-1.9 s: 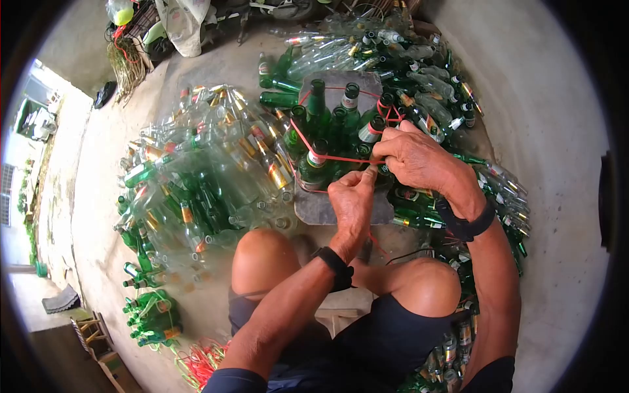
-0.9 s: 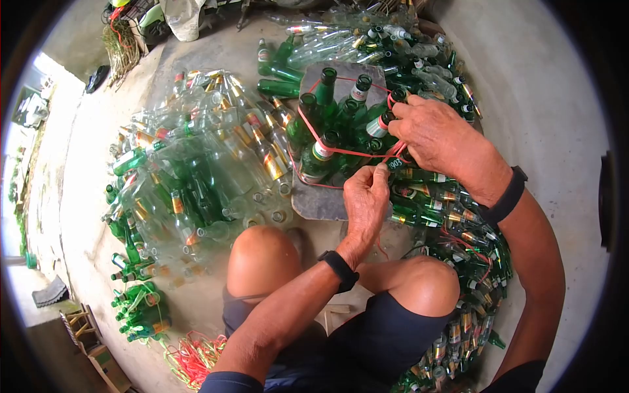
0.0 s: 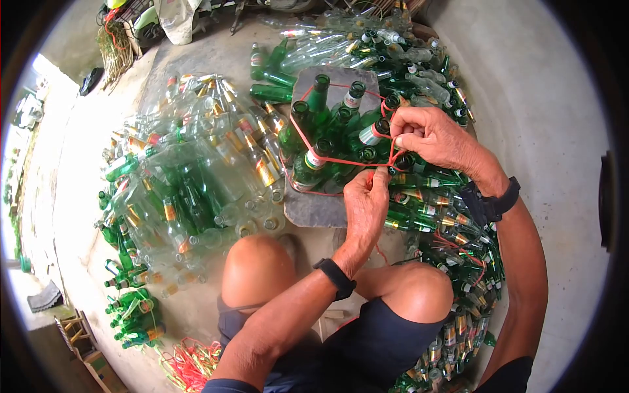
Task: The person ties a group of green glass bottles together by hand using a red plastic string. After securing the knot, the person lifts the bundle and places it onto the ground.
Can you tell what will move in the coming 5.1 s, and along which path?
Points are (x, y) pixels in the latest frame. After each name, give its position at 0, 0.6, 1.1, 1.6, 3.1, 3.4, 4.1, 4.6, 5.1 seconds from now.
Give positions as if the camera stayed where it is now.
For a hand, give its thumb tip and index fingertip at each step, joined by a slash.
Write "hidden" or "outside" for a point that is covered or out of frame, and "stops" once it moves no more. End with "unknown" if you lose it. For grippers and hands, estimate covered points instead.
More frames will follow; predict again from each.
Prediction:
left hand: (383, 168)/(388, 181) (384, 166)/(393, 180) (386, 166)/(394, 178) (388, 166)/(395, 179) (387, 167)/(395, 180) (386, 168)/(393, 182) (376, 176)/(383, 189) (374, 179)/(380, 192) (364, 187)/(372, 194)
right hand: (403, 141)/(403, 141) (395, 127)/(401, 130) (403, 150)/(407, 149) (400, 123)/(397, 120) (369, 112)/(375, 110) (377, 116)/(385, 114) (387, 116)/(383, 119) (391, 123)/(381, 118) (407, 127)/(396, 118)

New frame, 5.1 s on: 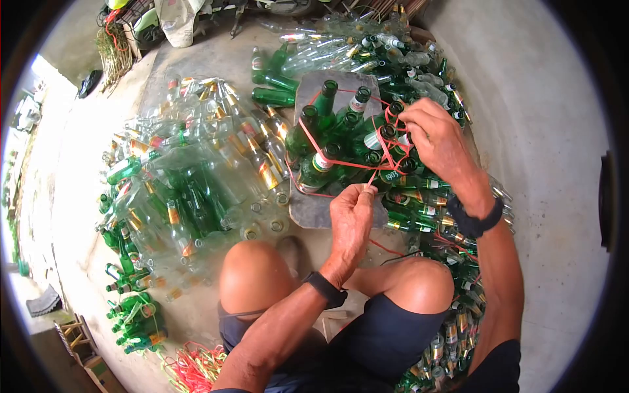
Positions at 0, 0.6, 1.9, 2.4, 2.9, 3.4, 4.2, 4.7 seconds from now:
red plastic string: (383, 166) (382, 168) (381, 168) (375, 167) (371, 168) (371, 166) (351, 182) (349, 206)
left hand: (370, 189)/(378, 195) (366, 190)/(373, 195) (372, 174)/(375, 187) (364, 176)/(365, 187) (358, 180)/(358, 189) (359, 180)/(358, 188) (352, 132)/(340, 136) (344, 156)/(338, 154)
right hand: (411, 131)/(401, 122) (370, 184)/(387, 193) (409, 171)/(417, 166) (395, 170)/(400, 169) (393, 162)/(397, 162) (394, 156)/(397, 158) (392, 159)/(393, 156) (385, 156)/(392, 158)

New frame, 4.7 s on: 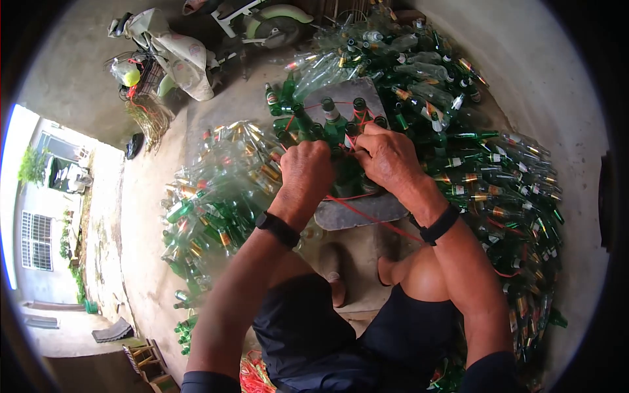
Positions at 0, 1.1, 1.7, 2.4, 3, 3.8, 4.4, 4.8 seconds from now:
red plastic string: (339, 200) (339, 203) (331, 165) (325, 165) (325, 163) (326, 160) (329, 153) (329, 153)
left hand: (321, 160)/(318, 160) (321, 157)/(323, 151) (324, 173)/(327, 170) (330, 166)/(332, 168) (327, 165)/(337, 177) (321, 164)/(332, 174) (328, 163)/(337, 168) (325, 165)/(336, 165)
right hand: (351, 149)/(361, 148) (363, 153)/(352, 153) (360, 154)/(353, 152) (335, 150)/(323, 151) (331, 156)/(331, 163) (340, 133)/(338, 131) (321, 119)/(327, 111) (317, 116)/(317, 114)

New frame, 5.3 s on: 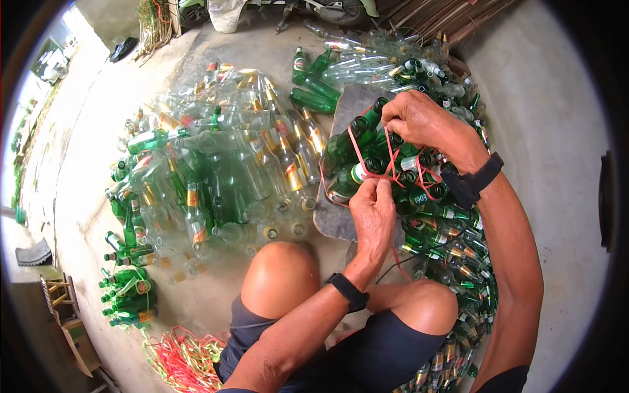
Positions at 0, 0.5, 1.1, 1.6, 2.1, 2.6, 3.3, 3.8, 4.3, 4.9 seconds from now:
bundle of green glass bottles: (378, 157) (378, 157) (378, 157) (378, 157) (380, 159) (376, 158) (379, 161) (382, 160) (385, 164) (401, 169)
red plastic string: (392, 171) (389, 172) (387, 174) (384, 176) (382, 177) (394, 174) (384, 164) (381, 165) (387, 172) (420, 187)
left hand: (384, 178)/(393, 182) (382, 182)/(388, 187) (380, 190)/(385, 194) (377, 185)/(376, 191) (371, 195)/(368, 197) (378, 175)/(376, 179) (366, 143)/(359, 145) (356, 144)/(356, 144) (362, 163)/(356, 164) (409, 207)/(404, 208)
right hand: (396, 123)/(389, 122) (394, 135)/(393, 139) (410, 141)/(406, 127) (395, 183)/(409, 169) (398, 178)/(410, 173) (401, 178)/(412, 174) (400, 178)/(412, 177) (412, 189)/(424, 175) (436, 192)/(446, 177) (452, 175)/(463, 155)

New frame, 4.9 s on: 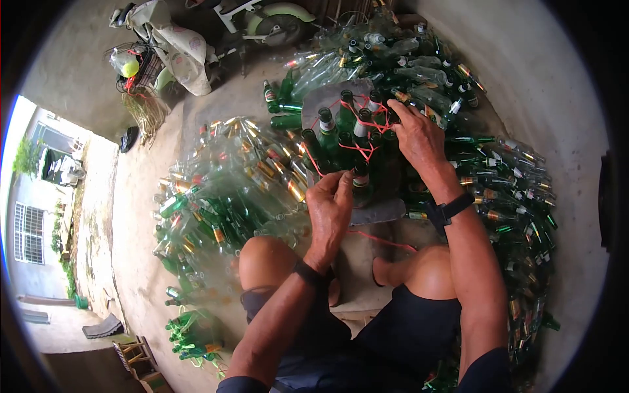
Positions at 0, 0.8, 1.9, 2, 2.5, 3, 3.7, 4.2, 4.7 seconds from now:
red plastic string: (356, 153) (342, 176) (341, 174) (343, 173) (349, 166) (349, 162) (348, 165) (345, 167) (339, 170)
left hand: (350, 174)/(353, 178) (342, 180)/(345, 181) (341, 179)/(347, 189) (342, 179)/(349, 188) (344, 174)/(353, 180) (342, 174)/(353, 178) (343, 174)/(355, 176) (333, 183)/(344, 187) (331, 183)/(339, 188)
right hand: (396, 126)/(392, 102) (357, 156)/(347, 158) (356, 164)/(353, 161) (358, 160)/(353, 156) (361, 136)/(368, 127) (350, 126)/(354, 122) (342, 126)/(346, 128) (351, 128)/(353, 134) (347, 177)/(353, 166)

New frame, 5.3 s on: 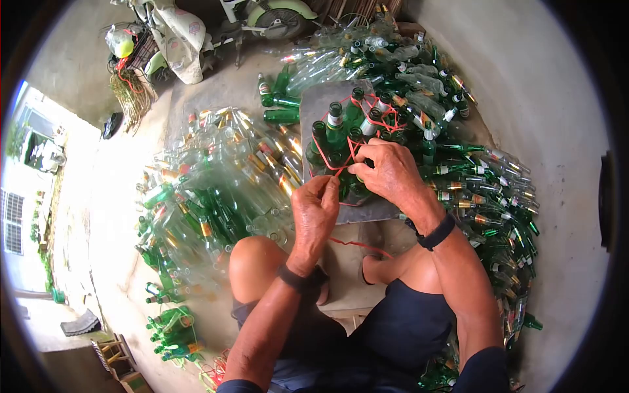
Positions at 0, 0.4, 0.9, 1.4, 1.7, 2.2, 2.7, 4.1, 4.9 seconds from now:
bundle of green glass bottles: (354, 146) (355, 144) (357, 144) (358, 144) (358, 143) (357, 145) (354, 145) (339, 144) (339, 144)
red plastic string: (344, 166) (348, 161) (350, 150) (348, 155) (349, 157) (356, 167) (361, 175) (352, 171) (366, 164)
left hand: (335, 179)/(335, 183) (334, 167)/(332, 169) (335, 140)/(332, 145) (320, 150)/(319, 146) (320, 155)/(317, 166) (350, 171)/(350, 173) (360, 179)/(359, 175) (350, 176)/(354, 189) (358, 174)/(364, 184)
right hand: (358, 168)/(366, 163) (357, 164)/(359, 160) (356, 167)/(354, 161) (360, 169)/(365, 158) (362, 173)/(371, 157) (388, 164)/(387, 149) (397, 156)/(393, 137) (368, 162)/(369, 162) (382, 137)/(394, 130)

